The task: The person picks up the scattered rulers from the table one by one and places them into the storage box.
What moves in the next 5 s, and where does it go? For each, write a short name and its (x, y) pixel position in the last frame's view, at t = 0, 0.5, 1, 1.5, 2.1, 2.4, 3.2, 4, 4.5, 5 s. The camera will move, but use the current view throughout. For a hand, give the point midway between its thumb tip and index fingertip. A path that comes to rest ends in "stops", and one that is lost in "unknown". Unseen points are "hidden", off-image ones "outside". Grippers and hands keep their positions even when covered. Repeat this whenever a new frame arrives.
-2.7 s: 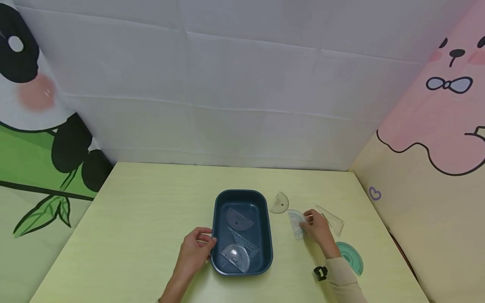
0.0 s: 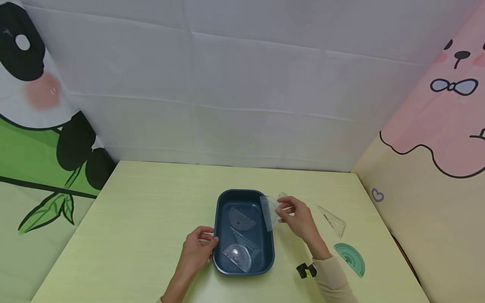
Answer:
frosted bluish protractor: (271, 211) (259, 214) (250, 217) (246, 222) (241, 226) (239, 226) (236, 231) stops
right hand: (270, 206) (259, 208) (250, 211) (244, 214) (239, 221) (238, 222) (235, 224) stops

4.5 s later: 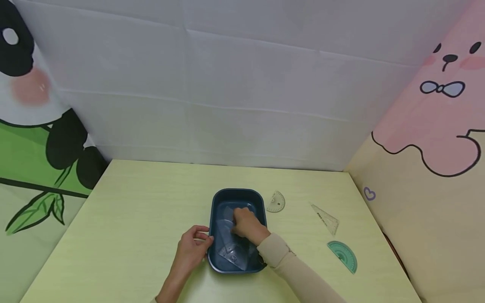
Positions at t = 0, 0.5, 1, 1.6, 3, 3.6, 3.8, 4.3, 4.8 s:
right hand: (227, 227) (228, 224) (230, 213) (236, 201) (259, 192) (265, 191) (266, 191) (268, 193) (270, 195)

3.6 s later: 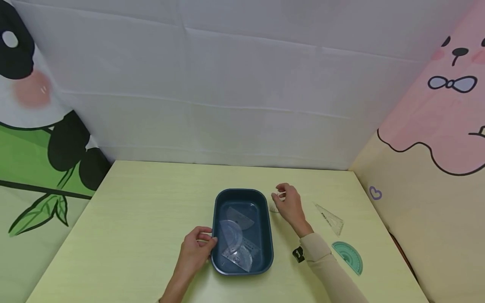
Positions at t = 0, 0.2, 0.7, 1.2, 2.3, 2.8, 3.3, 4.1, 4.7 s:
right hand: (268, 191) (269, 191) (271, 193) (273, 195) (274, 202) (276, 201) (277, 202) (278, 202) (281, 201)

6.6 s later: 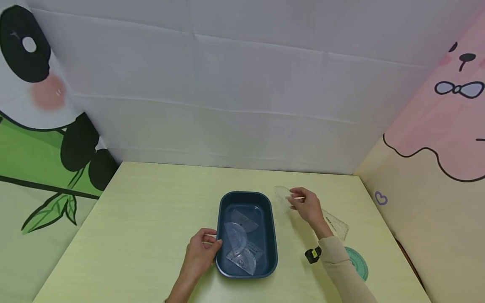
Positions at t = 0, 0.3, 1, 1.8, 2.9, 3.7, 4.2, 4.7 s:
clear protractor with dark markings: (284, 198) (281, 196) (271, 200) (259, 215) (251, 236) (248, 246) stops
right hand: (282, 194) (279, 193) (271, 195) (259, 208) (244, 229) (243, 240) stops

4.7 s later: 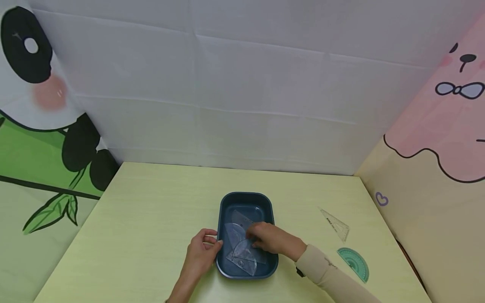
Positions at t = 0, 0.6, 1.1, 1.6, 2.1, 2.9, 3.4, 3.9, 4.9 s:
right hand: (243, 241) (242, 235) (248, 223) (263, 213) (275, 210) (292, 210) (302, 212) (311, 214) (326, 219)

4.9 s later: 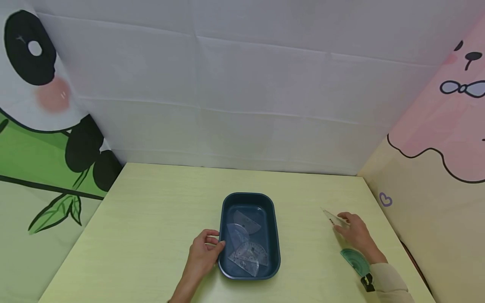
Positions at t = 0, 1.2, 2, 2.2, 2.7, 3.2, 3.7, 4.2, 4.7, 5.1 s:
clear triangular set square: (337, 223) (338, 224) (339, 225) (339, 225) (337, 225) (336, 225) (330, 221) (320, 217) (313, 215) (307, 213)
right hand: (329, 220) (334, 225) (335, 225) (335, 225) (337, 225) (335, 222) (331, 218) (322, 212) (317, 209) (312, 207)

